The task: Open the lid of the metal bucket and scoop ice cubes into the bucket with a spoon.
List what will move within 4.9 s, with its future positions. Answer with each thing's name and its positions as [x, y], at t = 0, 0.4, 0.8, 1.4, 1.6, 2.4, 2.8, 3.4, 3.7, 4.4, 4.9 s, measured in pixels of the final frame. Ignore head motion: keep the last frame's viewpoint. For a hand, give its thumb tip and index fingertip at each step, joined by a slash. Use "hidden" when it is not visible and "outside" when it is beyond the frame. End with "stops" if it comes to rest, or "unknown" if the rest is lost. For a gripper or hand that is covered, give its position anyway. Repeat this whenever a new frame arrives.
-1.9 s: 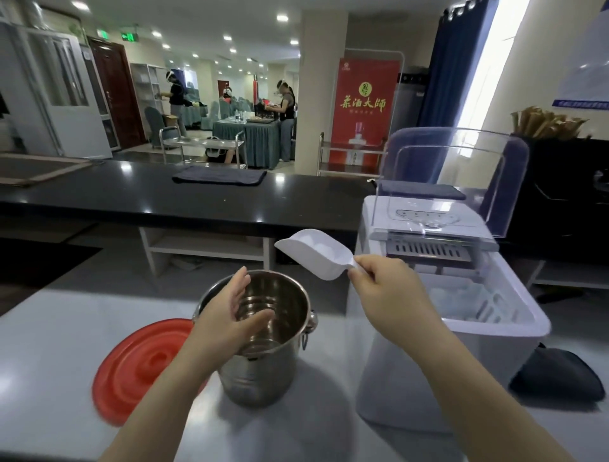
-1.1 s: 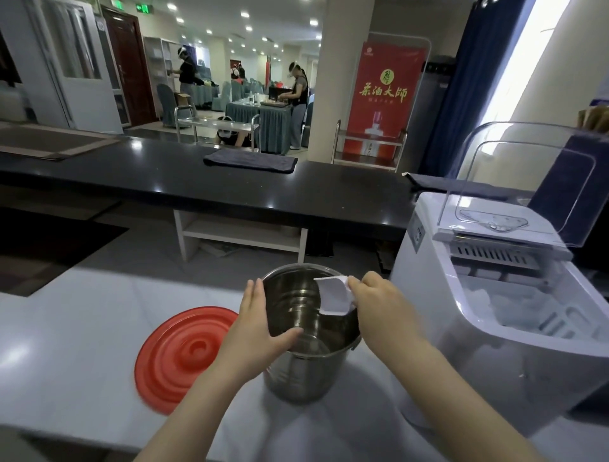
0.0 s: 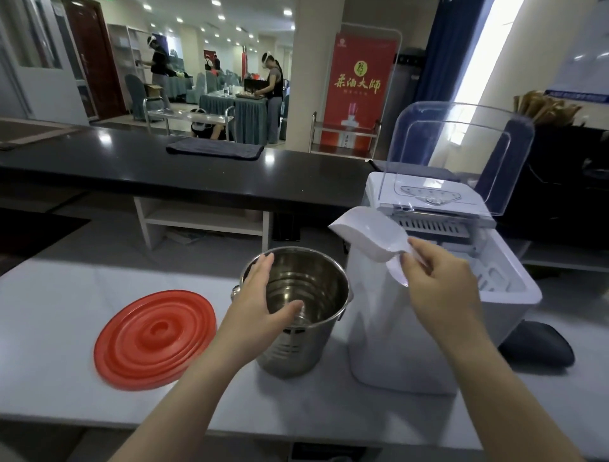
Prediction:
white plastic ice scoop: [374, 235] [457, 232] [448, 268] [427, 277] [427, 276] [431, 241] [418, 231] [315, 264] [300, 296] [338, 258] [463, 243]
left hand: [302, 299]/[273, 247] [391, 291]/[363, 238] [443, 286]/[390, 229] [448, 289]/[420, 232] [445, 289]/[425, 234] [441, 290]/[427, 241] [389, 292]/[343, 236] [283, 315]/[259, 260] [283, 314]/[257, 261] [305, 295]/[278, 239] [402, 287]/[374, 232]
right hand: [404, 250]/[399, 232] [487, 236]/[479, 244] [470, 254]/[467, 265] [449, 268]/[453, 279] [452, 267]/[460, 278] [465, 240]/[469, 251] [455, 230]/[447, 243] [312, 267]/[327, 270] [296, 307]/[319, 290] [331, 268]/[358, 213] [462, 265]/[472, 219]

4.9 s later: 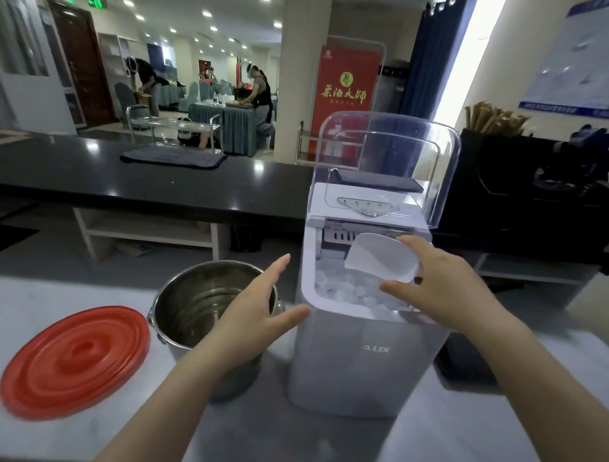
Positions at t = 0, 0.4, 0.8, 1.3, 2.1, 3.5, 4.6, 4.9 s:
white plastic ice scoop: [383, 258] [391, 277] [356, 291] [355, 283] [354, 252] [229, 298] [381, 267] [403, 278]
left hand: [310, 306]/[288, 247] [347, 292]/[312, 237] [342, 295]/[309, 239] [343, 295]/[309, 239] [336, 291]/[322, 240] [194, 318]/[172, 268] [295, 304]/[273, 247] [353, 296]/[320, 234]
right hand: [378, 282]/[394, 233] [394, 295]/[391, 251] [354, 307]/[350, 277] [360, 295]/[358, 260] [361, 261]/[364, 235] [234, 314]/[244, 281] [378, 286]/[388, 237] [411, 291]/[393, 244]

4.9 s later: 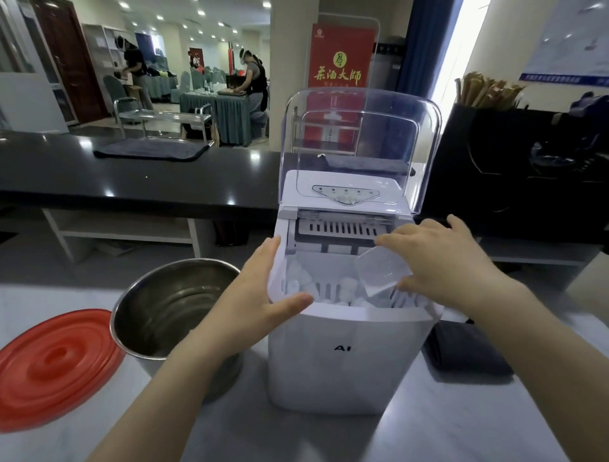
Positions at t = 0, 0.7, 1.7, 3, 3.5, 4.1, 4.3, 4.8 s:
white plastic ice scoop: [382, 271] [376, 283] [345, 288] [342, 266] [305, 251] [191, 301] [189, 311] [184, 296]
left hand: [318, 295]/[287, 227] [332, 312]/[276, 232] [329, 312]/[277, 234] [331, 311]/[278, 231] [246, 293]/[214, 231] [168, 333]/[128, 281] [168, 334]/[123, 281] [153, 323]/[115, 272]
right hand: [390, 284]/[371, 233] [400, 277]/[370, 261] [340, 301]/[330, 265] [350, 274]/[351, 245] [307, 263]/[316, 232] [168, 311]/[216, 285] [188, 323]/[208, 307] [173, 314]/[201, 284]

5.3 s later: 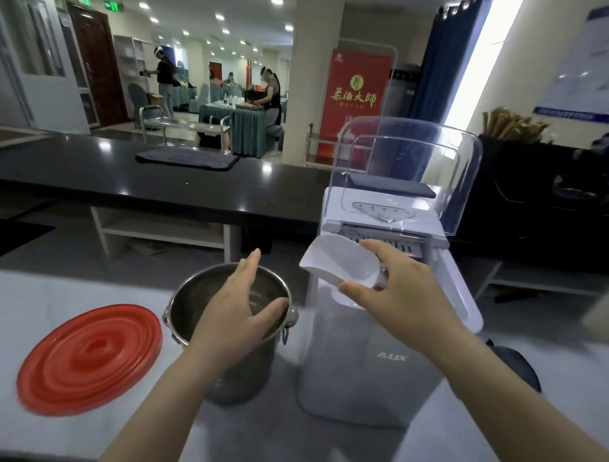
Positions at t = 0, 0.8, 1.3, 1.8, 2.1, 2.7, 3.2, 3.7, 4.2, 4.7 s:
white plastic ice scoop: [342, 262] [391, 298] [369, 299] [372, 291] [375, 285] [387, 268] [335, 266] [242, 286] [249, 304] [250, 289]
left hand: [284, 296]/[258, 241] [379, 313]/[329, 233] [381, 318]/[329, 234] [380, 317]/[328, 236] [384, 317]/[328, 236] [380, 308]/[329, 236] [293, 289]/[261, 234] [232, 321]/[190, 263] [230, 331]/[184, 272] [232, 323]/[190, 268]
right hand: [339, 282]/[356, 233] [398, 310]/[392, 275] [368, 310]/[366, 285] [376, 300]/[370, 268] [381, 291]/[378, 260] [392, 274]/[397, 243] [335, 271]/[345, 247] [234, 294]/[260, 273] [245, 314]/[260, 289] [241, 298]/[264, 273]

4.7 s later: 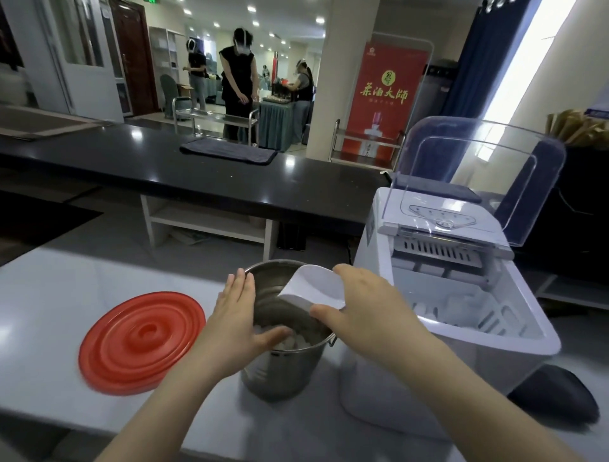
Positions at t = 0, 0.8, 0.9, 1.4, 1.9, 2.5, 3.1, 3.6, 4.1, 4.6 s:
white plastic ice scoop: [315, 290] [465, 279] [468, 289] [456, 306] [426, 311] [427, 292] [439, 285] [433, 282] [346, 274] [309, 308]
left hand: [290, 322]/[247, 263] [412, 313]/[382, 243] [425, 312]/[396, 242] [443, 335]/[387, 248] [444, 336]/[389, 249] [443, 334]/[388, 249] [446, 333]/[389, 249] [391, 306]/[376, 249] [294, 308]/[281, 259] [280, 316]/[265, 272]
right hand: [308, 299]/[327, 274] [465, 296]/[471, 251] [469, 303]/[469, 253] [466, 317]/[446, 272] [432, 322]/[420, 288] [435, 302]/[430, 268] [449, 293]/[450, 260] [444, 293]/[443, 254] [351, 286]/[365, 242] [302, 318]/[323, 283]

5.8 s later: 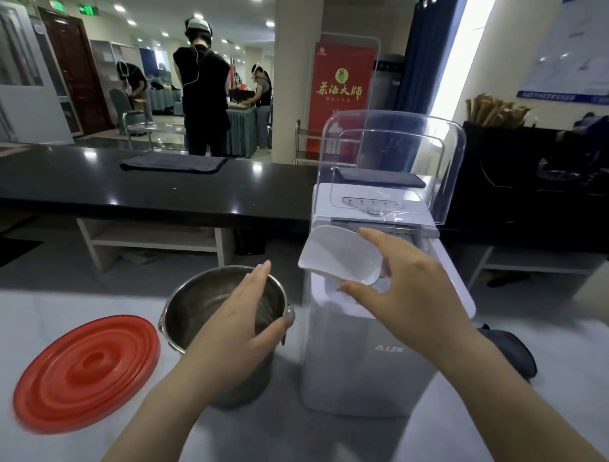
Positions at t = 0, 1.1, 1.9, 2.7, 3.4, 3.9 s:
white plastic ice scoop: [342, 255] [376, 289] [359, 296] [358, 280] [319, 266] [258, 293]
left hand: [289, 314]/[270, 252] [373, 314]/[315, 246] [373, 314]/[316, 245] [370, 314]/[315, 247] [282, 313]/[253, 253] [221, 336]/[191, 288]
right hand: [339, 283]/[358, 221] [381, 303]/[379, 272] [367, 307]/[359, 276] [364, 294]/[363, 261] [322, 283]/[325, 242] [261, 308]/[263, 266]

